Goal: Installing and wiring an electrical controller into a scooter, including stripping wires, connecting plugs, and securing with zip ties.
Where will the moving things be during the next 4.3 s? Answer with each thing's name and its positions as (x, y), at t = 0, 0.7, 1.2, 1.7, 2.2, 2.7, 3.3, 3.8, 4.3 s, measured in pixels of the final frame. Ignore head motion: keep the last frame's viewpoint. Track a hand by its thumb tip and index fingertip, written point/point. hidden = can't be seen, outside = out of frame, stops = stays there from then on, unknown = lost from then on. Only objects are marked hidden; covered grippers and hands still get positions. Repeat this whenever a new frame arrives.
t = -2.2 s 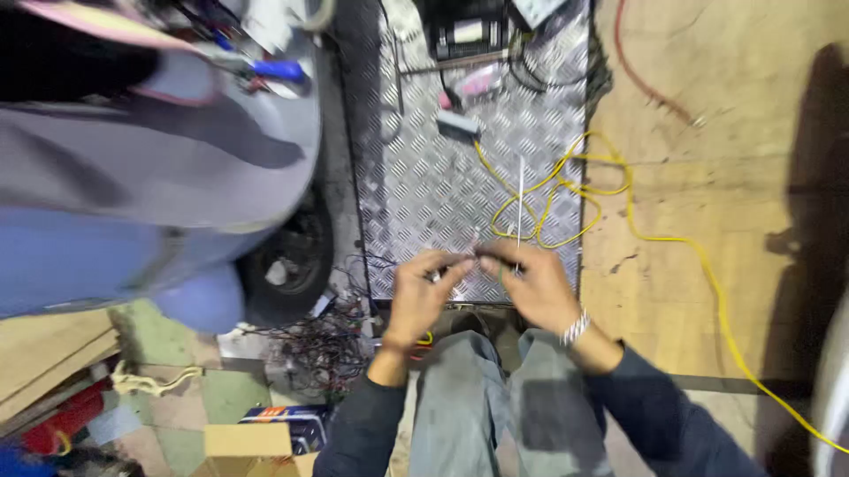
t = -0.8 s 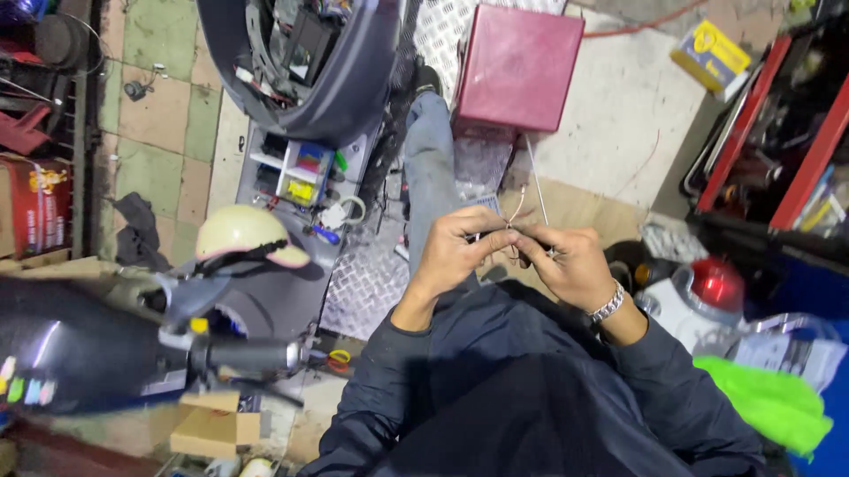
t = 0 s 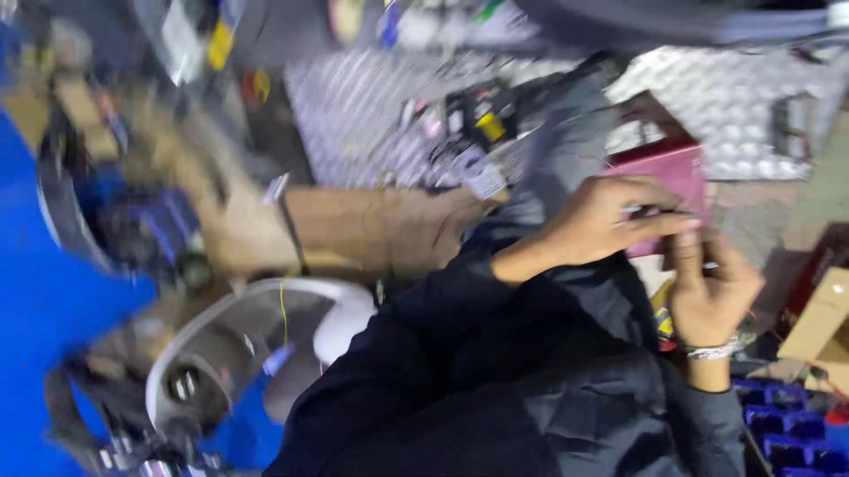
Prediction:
thin metal spoke with hooked end: (473, 268) (338, 253) (259, 232) (248, 232) (319, 245) (491, 273) (708, 119) outside hidden
small white plastic connector: (639, 212) (301, 284) (238, 273) (255, 261) (274, 247) (391, 251) hidden hidden hidden
pink and green wire pair: (449, 273) (326, 257) (255, 242) (237, 242) (297, 263) (439, 286) (638, 93) outside outside
left hand: (678, 230)/(681, 216) (311, 266)/(317, 260) (244, 247)/(246, 245) (239, 249)/(243, 240) (300, 245)/(302, 242) (433, 246)/(430, 245) outside outside outside
right hand: (684, 232)/(676, 234) (329, 266)/(335, 284) (256, 244)/(263, 264) (246, 257)/(248, 274) (312, 267)/(310, 279) (453, 292)/(445, 307) (718, 238)/(712, 252) outside outside

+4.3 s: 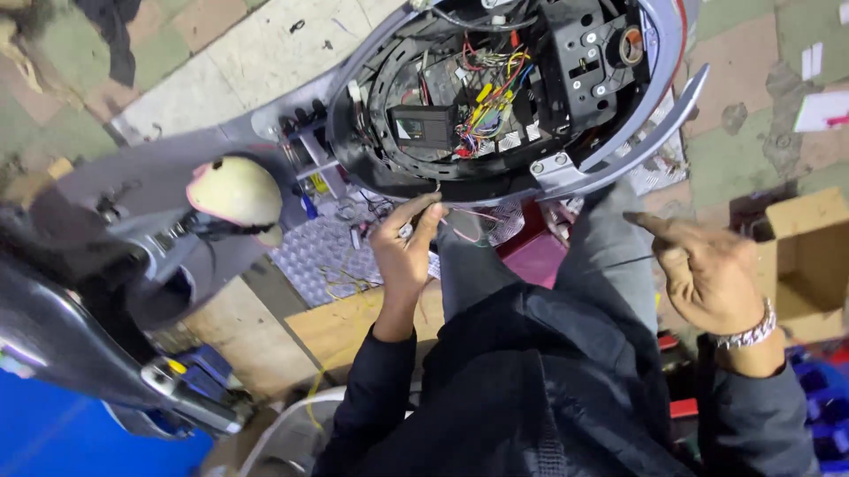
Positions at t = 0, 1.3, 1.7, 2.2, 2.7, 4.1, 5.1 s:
thin metal spoke with hooked end: hidden (712, 145) (756, 143) (706, 249) (712, 272) (685, 308) (697, 233)
small white plastic connector: hidden hidden (600, 81) (617, 228) (601, 234) (601, 238) (601, 229)
pink and green wire pair: (467, 232) (606, 95) (677, 80) stops
left hand: (437, 210)/(435, 195) (569, 28)/outside (613, 96)/(627, 50) (621, 235)/(633, 218) (607, 241)/(620, 220) (596, 239)/(613, 225) (588, 222)/(606, 220)
right hand: (663, 255)/(636, 216) (703, 147)/(727, 134) (834, 127)/(720, 119) (653, 248)/(649, 234) (671, 264)/(666, 252) (637, 270)/(641, 263) (636, 226)/(634, 231)

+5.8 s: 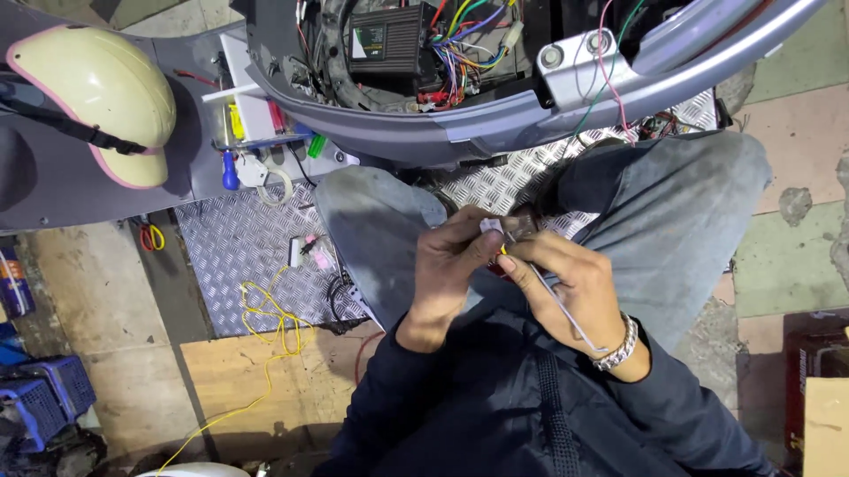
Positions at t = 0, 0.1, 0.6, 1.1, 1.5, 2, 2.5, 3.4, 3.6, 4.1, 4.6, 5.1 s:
thin metal spoke with hooked end: (550, 294) (553, 294) (643, 337) (614, 355) (608, 346) (622, 339) (621, 327) (531, 285) (560, 271) (548, 268) (538, 266) (564, 240)
small white plastic connector: (491, 227) (458, 217) (484, 254) (500, 257) (506, 256) (511, 260) (510, 264) (447, 196) (403, 182) (509, 232) (514, 241) (541, 234)
short red wire piece: hidden hidden hidden hidden hidden hidden hidden (486, 224) (496, 234) (381, 342) stops
left hand: (502, 238)/(503, 225) (443, 207)/(454, 224) (488, 253)/(489, 232) (505, 255)/(507, 235) (499, 255)/(511, 234) (505, 259)/(515, 238) (507, 251)/(514, 241) (451, 208)/(448, 223) (419, 180)/(426, 179) (528, 237)/(513, 223) (456, 189)/(449, 187) (457, 148)/(465, 134)
right hand: (502, 258)/(502, 259) (508, 272)/(505, 276) (565, 324)/(559, 293) (530, 303)/(535, 288) (531, 292)/(533, 280) (540, 286)/(542, 286) (532, 286)/(532, 282) (498, 250)/(494, 245) (532, 242)/(553, 257) (524, 260)/(526, 236) (524, 252)/(516, 240) (540, 228)/(533, 223)

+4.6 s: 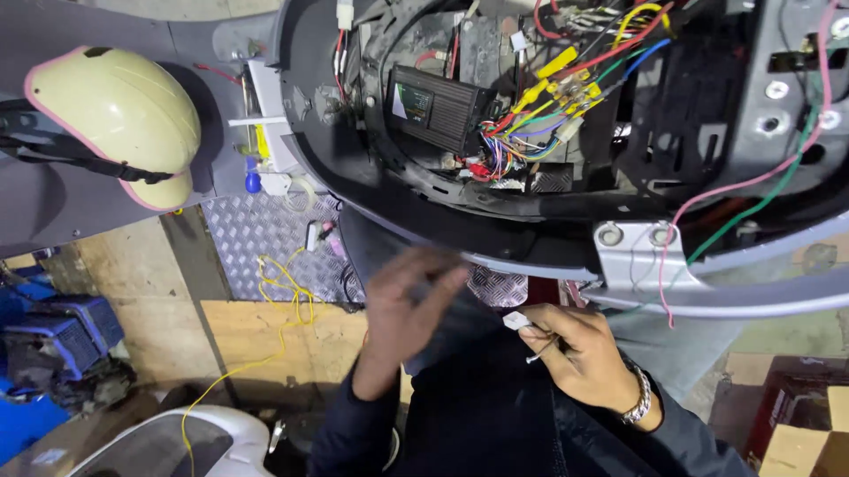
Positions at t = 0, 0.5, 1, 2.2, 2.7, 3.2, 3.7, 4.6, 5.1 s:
thin metal spoke with hooked end: (536, 355) (569, 352) (547, 312) (571, 294) (561, 283) hidden hidden (568, 294) (616, 295)
small white plastic connector: (516, 321) (546, 336) (532, 295) (550, 276) (539, 253) (540, 239) (511, 205) (619, 281) (726, 279)
left hand: (466, 276)/(458, 270) (474, 191)/(487, 175) (488, 150)/(496, 149) (497, 58)/(490, 53) (533, 58)/(530, 47) (512, 32)/(505, 22) (478, 118)/(485, 86) (522, 109)/(516, 54) outside
right hand: (525, 335)/(519, 321) (547, 331)/(540, 316) (534, 289)/(536, 284) (551, 273)/(551, 270) (548, 272)/(542, 257) (552, 257)/(538, 257) (522, 226)/(517, 227) (624, 293)/(640, 277) (727, 310)/(750, 262)

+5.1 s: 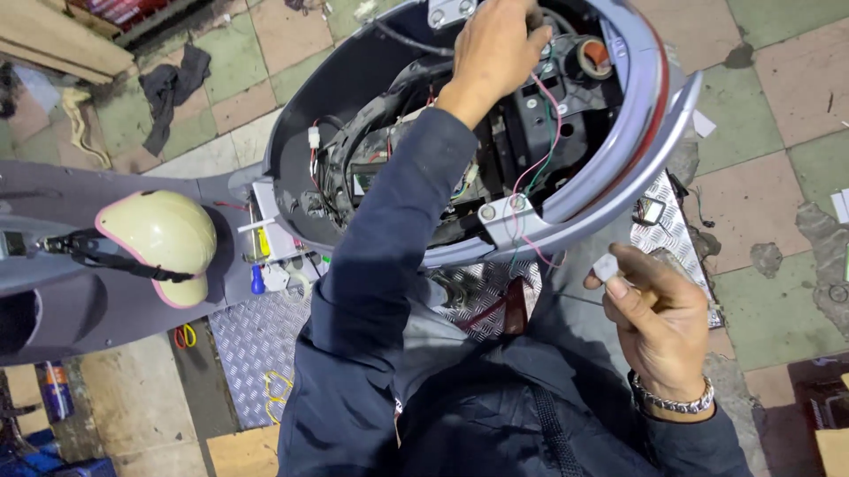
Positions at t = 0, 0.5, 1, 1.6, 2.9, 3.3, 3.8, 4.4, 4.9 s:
thin metal spoke with hooked end: (539, 306) (578, 296) (575, 297) hidden hidden hidden hidden hidden (483, 268)
small white plastic connector: (605, 268) (591, 258) (589, 262) (524, 280) (501, 327) (505, 285) (483, 278) (486, 267) (458, 200)
left hand: (543, 32)/(530, 17) (549, 30)/(523, 7) outside (506, 280)/(515, 254) (495, 329)/(492, 317) (470, 319)/(464, 302) (453, 311)/(449, 297) (437, 132)/(437, 131) (458, 151)/(456, 140)
right hand: (614, 290)/(617, 250) (605, 278)/(602, 240) (611, 269)/(595, 251) (543, 275)/(542, 260) (509, 313)/(505, 302) (511, 297)/(499, 262) (487, 284)/(480, 263) (493, 275)/(484, 264) (469, 200)/(458, 196)

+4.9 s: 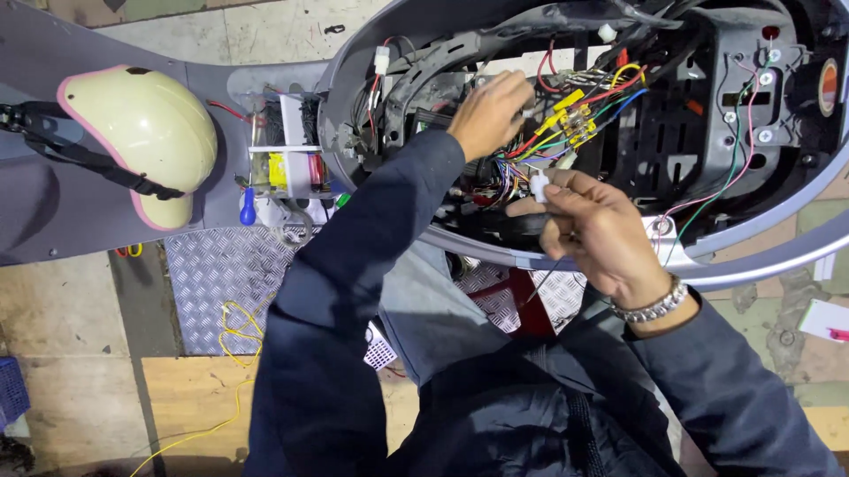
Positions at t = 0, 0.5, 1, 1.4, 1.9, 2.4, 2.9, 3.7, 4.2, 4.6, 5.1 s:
thin metal spoke with hooked end: (547, 274) (539, 269) (526, 304) (513, 342) (504, 345) hidden hidden hidden hidden hidden hidden
small white plastic connector: (539, 186) (533, 185) (559, 205) (533, 241) (530, 241) (532, 244) (524, 253) (542, 279) (540, 287) (562, 299) (607, 312)
left hand: (519, 113)/(525, 100) (515, 131)/(525, 116) (511, 228)/(509, 196) (495, 287)/(503, 275) (496, 289)/(459, 302) (490, 284)/(455, 312) (507, 273)/(482, 323) (515, 305)/(496, 303) (512, 309)/(511, 298) (531, 325)/(522, 314) (575, 369)/(557, 303)
right hand: (556, 191)/(536, 179) (545, 188)/(534, 186) (582, 196)/(568, 210) (557, 226)/(553, 251) (549, 223)/(543, 244) (554, 235)/(549, 235) (542, 243)/(547, 239) (557, 284)/(568, 256) (552, 298)/(555, 271) (576, 311)/(577, 282) (625, 320)/(623, 288)

